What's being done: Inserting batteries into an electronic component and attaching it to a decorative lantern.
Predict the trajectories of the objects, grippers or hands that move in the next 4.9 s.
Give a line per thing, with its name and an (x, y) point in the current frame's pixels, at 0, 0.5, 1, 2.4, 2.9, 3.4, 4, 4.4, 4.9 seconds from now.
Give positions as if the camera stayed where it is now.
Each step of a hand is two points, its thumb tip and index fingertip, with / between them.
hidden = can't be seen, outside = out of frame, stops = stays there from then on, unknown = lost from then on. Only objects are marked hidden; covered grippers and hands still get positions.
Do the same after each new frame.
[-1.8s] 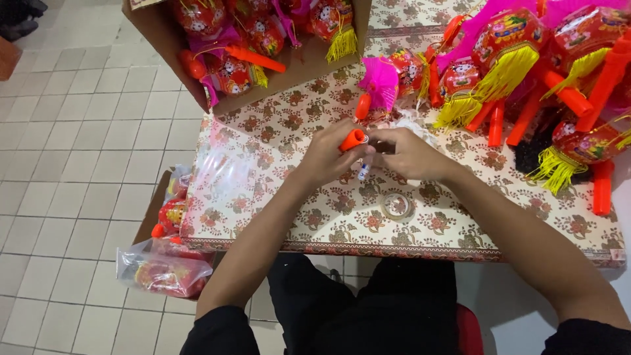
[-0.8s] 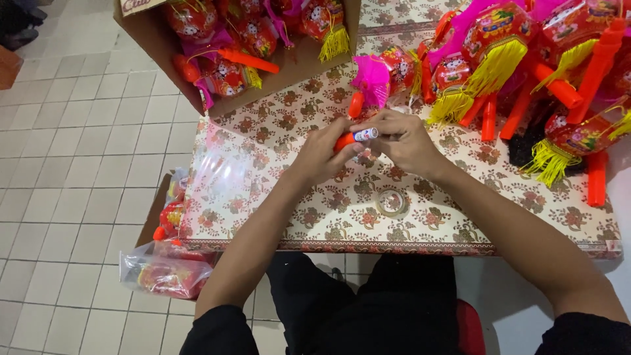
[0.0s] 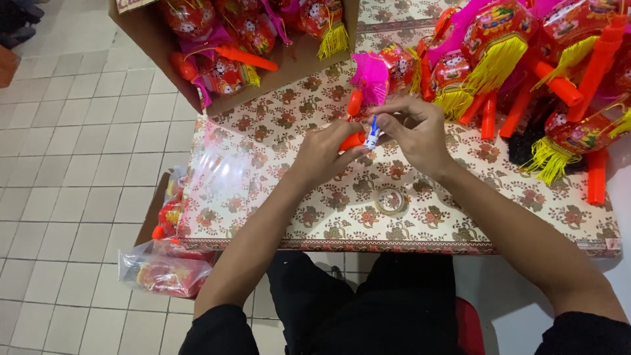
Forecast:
orange lantern handle tube: (349, 142) (343, 135) (335, 126) (338, 134) stops
orange handle cap: hidden hidden hidden (353, 130) (359, 130) (361, 128) (366, 126) stops
blue and white battery: (373, 133) (362, 129) (346, 120) hidden hidden hidden hidden hidden hidden
left hand: (369, 148)/(364, 130) (362, 139)/(359, 121) (350, 130)/(350, 108) (351, 143)/(350, 125) (352, 144)/(354, 127) (349, 143)/(350, 125) (349, 139)/(352, 122) (350, 139)/(351, 126) (356, 143)/(353, 122)
right hand: (379, 116)/(375, 110) (364, 135)/(364, 118) (381, 106)/(371, 114) (357, 137)/(354, 124) (358, 137)/(359, 124) (359, 135)/(360, 120) (364, 131)/(365, 117) stops

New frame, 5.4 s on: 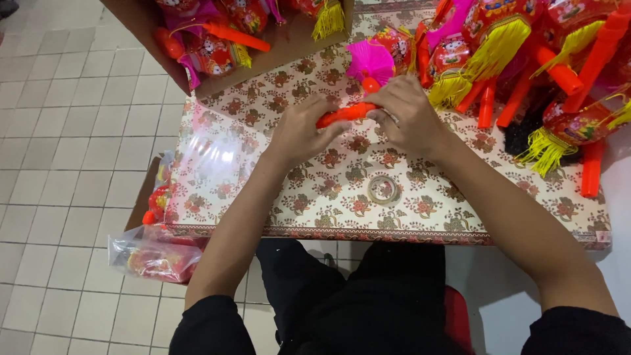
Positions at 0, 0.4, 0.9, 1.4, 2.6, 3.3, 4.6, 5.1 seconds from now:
orange lantern handle tube: (331, 118) (331, 116) (332, 117) (330, 113) (339, 117) (344, 116) (312, 82) (297, 80)
orange handle cap: (362, 109) (363, 107) (362, 110) (359, 109) (358, 115) (360, 114) (331, 72) (298, 55)
red lantern with pink top: (382, 54) (382, 54) (382, 54) (382, 54) (382, 54) (382, 54) (378, 69) (352, 83)
left hand: (348, 125)/(339, 113) (343, 116)/(340, 107) (341, 129)/(336, 109) (343, 121)/(339, 105) (347, 125)/(342, 111) (346, 121)/(339, 107) (307, 84)/(308, 87) (311, 83)/(305, 76)
right hand: (364, 115)/(363, 101) (364, 115)/(365, 100) (361, 117)/(362, 101) (361, 114)/(361, 99) (360, 108)/(372, 110) (363, 108)/(372, 110) (398, 83)/(385, 62) (357, 120)/(372, 53)

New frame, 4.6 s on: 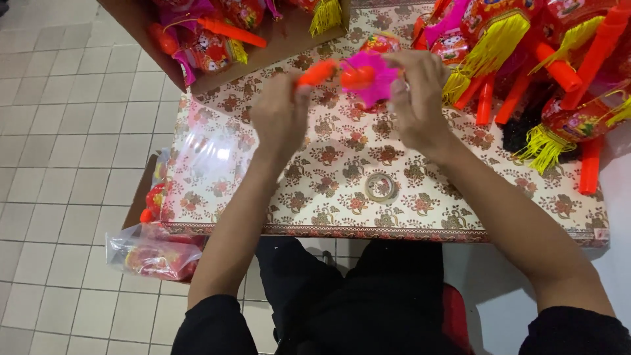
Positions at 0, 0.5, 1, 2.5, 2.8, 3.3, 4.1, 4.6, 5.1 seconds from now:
orange lantern handle tube: (309, 78) (293, 76) (296, 70) (316, 90) (319, 101) (346, 119) (344, 118) (353, 119) (345, 143)
orange handle cap: (327, 68) (294, 51) (300, 50) (328, 73) (335, 86) (363, 102) (366, 103) (372, 99) (362, 105)
red lantern with pink top: (376, 65) (350, 79) (346, 82) (362, 70) (365, 66) (370, 62) stops
left hand: (303, 80)/(305, 83) (307, 80)/(301, 72) (299, 78)/(305, 63) (326, 96)/(320, 86) (329, 108)/(323, 97) (359, 131)/(353, 117) (359, 125)/(358, 105) (359, 133)/(356, 120) (361, 130)/(364, 106)
right hand: (395, 79)/(383, 58) (354, 117)/(369, 49) (344, 118)/(363, 61) (360, 103)/(381, 47) (365, 99)/(383, 42) (343, 110)/(354, 115) (353, 103)/(362, 103) (364, 99)/(375, 106) (353, 114)/(365, 113)

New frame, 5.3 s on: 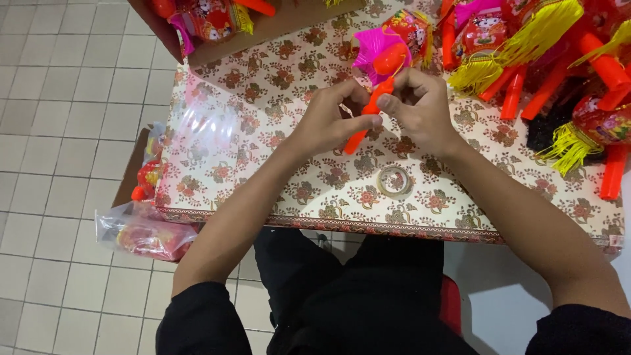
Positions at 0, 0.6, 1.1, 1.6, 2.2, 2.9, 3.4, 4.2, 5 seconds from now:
left hand: (381, 126)/(370, 107) (380, 129)/(369, 107) (379, 134)/(378, 119) (373, 133)/(379, 123) (373, 127)/(379, 120) (377, 124)/(381, 122) (376, 127)/(382, 120) (378, 127)/(380, 111) (368, 117)/(374, 112)
right hand: (377, 95)/(386, 99) (375, 98)/(377, 98) (373, 100)/(375, 102) (372, 101)/(373, 108) (370, 102)/(373, 112) (371, 99)/(370, 109) (372, 92)/(369, 101) stops

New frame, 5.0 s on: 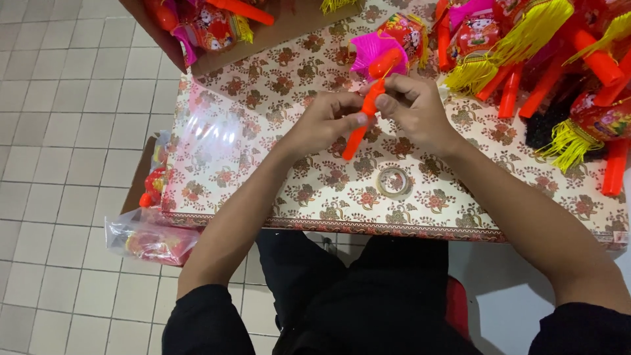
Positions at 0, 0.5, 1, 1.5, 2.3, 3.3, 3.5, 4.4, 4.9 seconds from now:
orange lantern handle tube: (358, 133) (347, 128) (338, 81) (348, 107) (353, 108) (339, 102) (334, 87) (306, 54) (293, 51)
orange handle cap: (377, 90) (377, 86) (369, 93) (349, 135) stops
blue and white battery: hidden hidden hidden hidden hidden hidden hidden (405, 151) (407, 171)
blue and white battery: hidden hidden hidden (366, 99) (409, 120) (390, 182) stops
left hand: (366, 119)/(371, 114) (364, 106)/(374, 102) (346, 79)/(353, 84) (365, 112)/(367, 94) (367, 115)/(369, 92) (356, 96)/(365, 85) (352, 86)/(366, 73) (318, 70)/(303, 53) (305, 65)/(293, 53)
right hand: (371, 94)/(367, 98) (379, 87)/(380, 91) (385, 86)/(379, 91) (363, 103)/(370, 93) (427, 109)/(419, 110) (374, 103)/(363, 98) (365, 101)/(355, 94) (394, 152)/(399, 164) (405, 180)/(403, 167)

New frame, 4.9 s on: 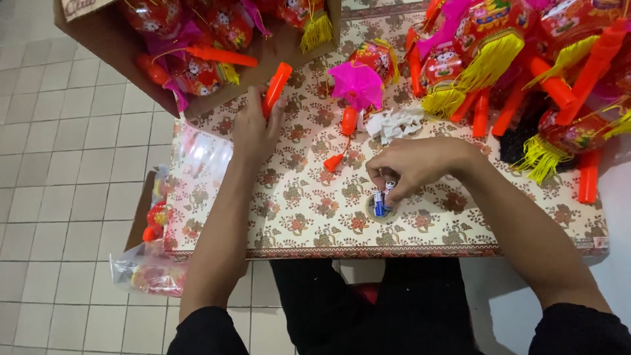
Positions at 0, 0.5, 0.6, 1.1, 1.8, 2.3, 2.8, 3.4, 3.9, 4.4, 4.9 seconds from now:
orange lantern handle tube: (275, 91) (279, 91) (286, 95) (308, 127) (312, 139) (315, 136) (315, 136) (324, 142) (314, 137) (321, 150) (316, 141)
orange handle cap: (333, 163) (333, 163) (333, 163) (336, 142) (340, 133) (342, 131) (344, 129) (340, 138) (343, 131) (342, 142) (342, 136)
left hand: (287, 102)/(275, 92) (275, 101)/(278, 91) (283, 106)/(286, 91) (318, 133)/(315, 124) (326, 137)/(330, 131) (326, 138)/(334, 126) (328, 141)/(330, 130) (326, 139)/(329, 152) (326, 145)/(328, 130) (325, 137)/(320, 164) (331, 140)/(334, 134)
right hand: (389, 202)/(387, 190) (354, 154)/(359, 154) (349, 152)/(347, 148) (341, 152)/(336, 140) (347, 137)/(343, 125) (346, 136)/(348, 124) (347, 135)/(348, 124) (348, 134)/(352, 137) (344, 138)/(346, 121) (344, 142)/(351, 143) (341, 143)/(343, 127)

